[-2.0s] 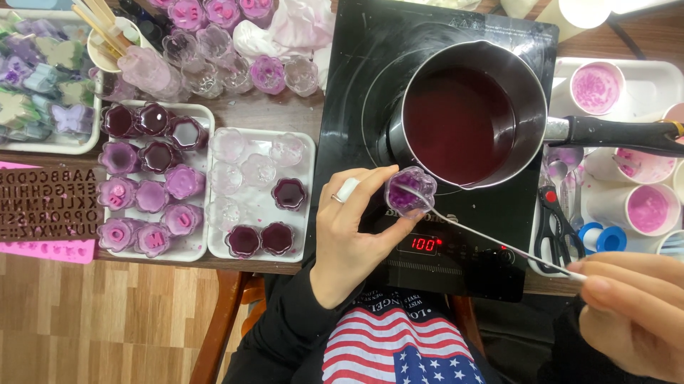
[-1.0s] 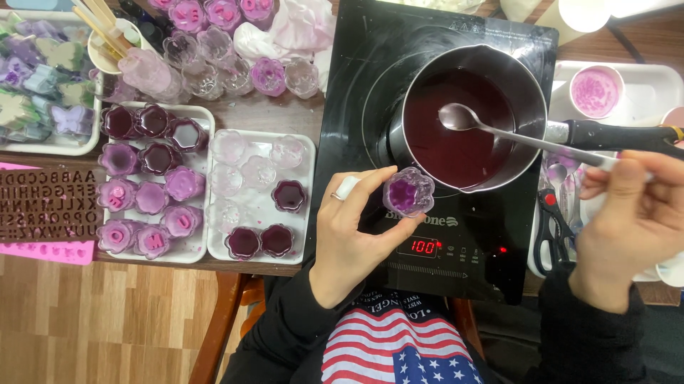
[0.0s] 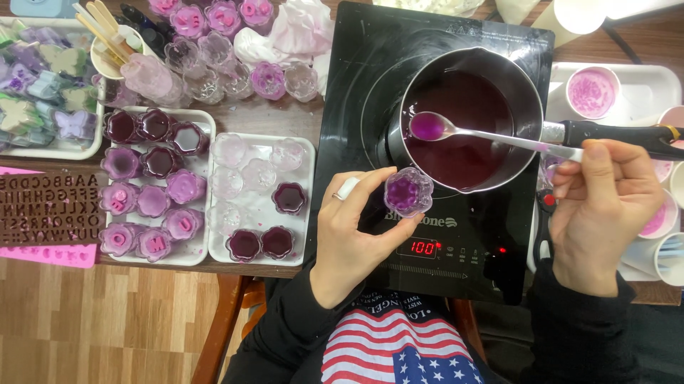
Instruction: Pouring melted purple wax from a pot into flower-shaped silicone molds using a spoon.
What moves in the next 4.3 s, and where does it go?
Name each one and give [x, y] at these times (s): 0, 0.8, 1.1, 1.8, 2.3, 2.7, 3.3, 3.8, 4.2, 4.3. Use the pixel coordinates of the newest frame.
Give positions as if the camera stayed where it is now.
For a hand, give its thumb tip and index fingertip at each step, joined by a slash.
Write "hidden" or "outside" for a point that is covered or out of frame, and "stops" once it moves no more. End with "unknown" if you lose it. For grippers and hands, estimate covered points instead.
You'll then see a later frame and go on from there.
long-handled metal spoon: [500, 139] [505, 191] [507, 218] [486, 152] [481, 149] [488, 144] [508, 191] [497, 236] [526, 183] [530, 165]
right hand: [593, 147]/[590, 158] [624, 192]/[618, 201] [625, 256]/[625, 248] [572, 171]/[569, 178] [560, 165]/[555, 173] [577, 165]/[571, 172] [620, 206]/[617, 214] [602, 285]/[619, 274] [651, 213]/[637, 215] [648, 194]/[634, 200]

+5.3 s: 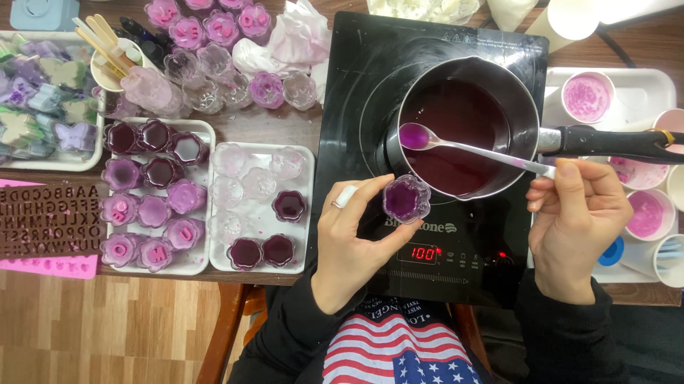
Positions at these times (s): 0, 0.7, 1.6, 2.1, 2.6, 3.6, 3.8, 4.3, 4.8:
long-handled metal spoon: [481, 151] [496, 198] [468, 251] [475, 258] [520, 230] [495, 149] [485, 147] [504, 139] [505, 190]
right hand: [568, 162]/[562, 171] [604, 203]/[598, 214] [538, 332]/[539, 321] [540, 344]/[540, 337] [648, 265]/[635, 255] [563, 148]/[564, 155] [563, 149]/[561, 156] [602, 146]/[597, 158] [616, 192]/[613, 200]

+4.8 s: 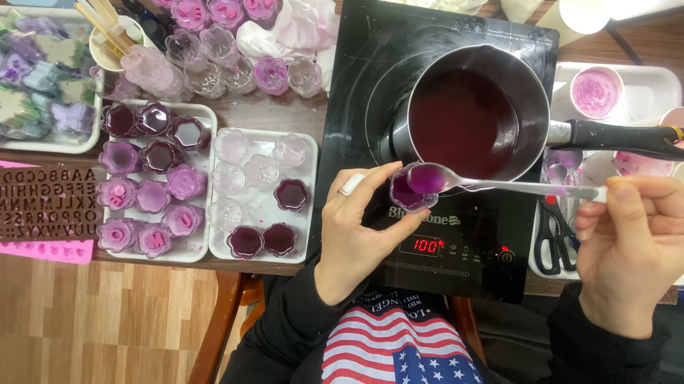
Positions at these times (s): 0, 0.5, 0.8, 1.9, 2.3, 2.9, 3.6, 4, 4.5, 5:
long-handled metal spoon: [509, 186] [496, 235] [493, 238] [506, 243] [505, 209] [503, 147] [493, 137] [520, 138] [511, 193] [515, 231]
right hand: [622, 189]/[619, 198] [599, 279]/[612, 281] [571, 294]/[601, 299] [615, 312]/[617, 300] unknown

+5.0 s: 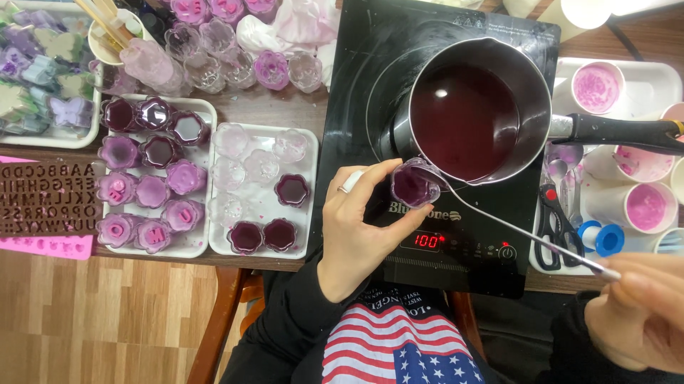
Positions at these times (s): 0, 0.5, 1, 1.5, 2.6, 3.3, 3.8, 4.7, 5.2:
long-handled metal spoon: [515, 228] [546, 172] [542, 125] [521, 127] [521, 127] [504, 184] [521, 209] [496, 139] [494, 131]
right hand: [635, 276]/[641, 261] [678, 203]/[652, 199] [652, 145]/[634, 150] [595, 134]/[595, 136] [623, 140]/[620, 149] [617, 184]/[611, 193] [645, 271]/[630, 255] [557, 131]/[559, 138] [578, 138]/[576, 145]

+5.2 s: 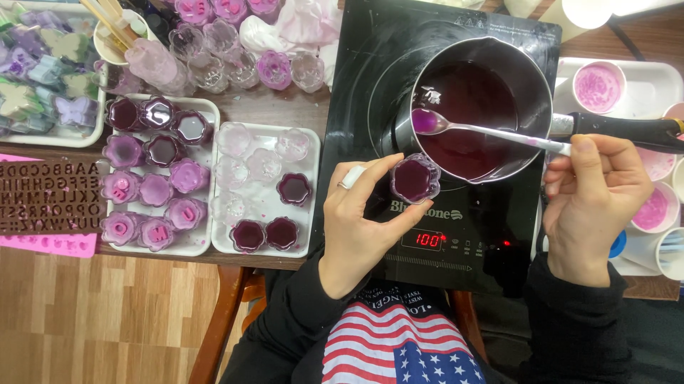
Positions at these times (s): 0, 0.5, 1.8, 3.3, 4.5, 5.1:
clear flower-shaped mold cup: [415, 178] [417, 178] [419, 184] [423, 181] [424, 186] [425, 189]
long-handled metal spoon: [496, 133] [533, 140] [518, 142] [530, 166] [522, 139] [494, 142]
left hand: [425, 204]/[400, 157] [427, 205]/[402, 156] [428, 209]/[405, 162] [431, 207]/[407, 159] [429, 212]/[409, 167] [430, 211]/[412, 168]
right hand: [580, 142]/[577, 148] [639, 162]/[630, 166] [615, 170]/[609, 178] [647, 192]/[636, 202] [626, 168]/[617, 176] [568, 153]/[564, 159]

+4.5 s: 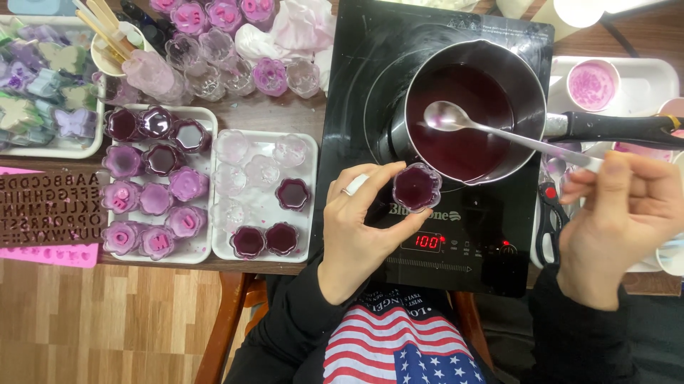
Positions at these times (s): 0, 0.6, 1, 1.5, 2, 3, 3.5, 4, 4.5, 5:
long-handled metal spoon: [515, 138] [487, 141] [494, 135] [523, 160] [511, 200] [504, 136] [491, 139] [511, 135] [511, 186] [517, 218]
right hand: [619, 164]/[610, 172] [560, 150]/[557, 156] [582, 155]/[577, 162] [635, 184]/[628, 193] [626, 220]/[619, 224] [595, 148]/[592, 152] [565, 148]/[561, 156] [610, 153]/[604, 163] [630, 194]/[623, 204] [636, 258]/[632, 249]

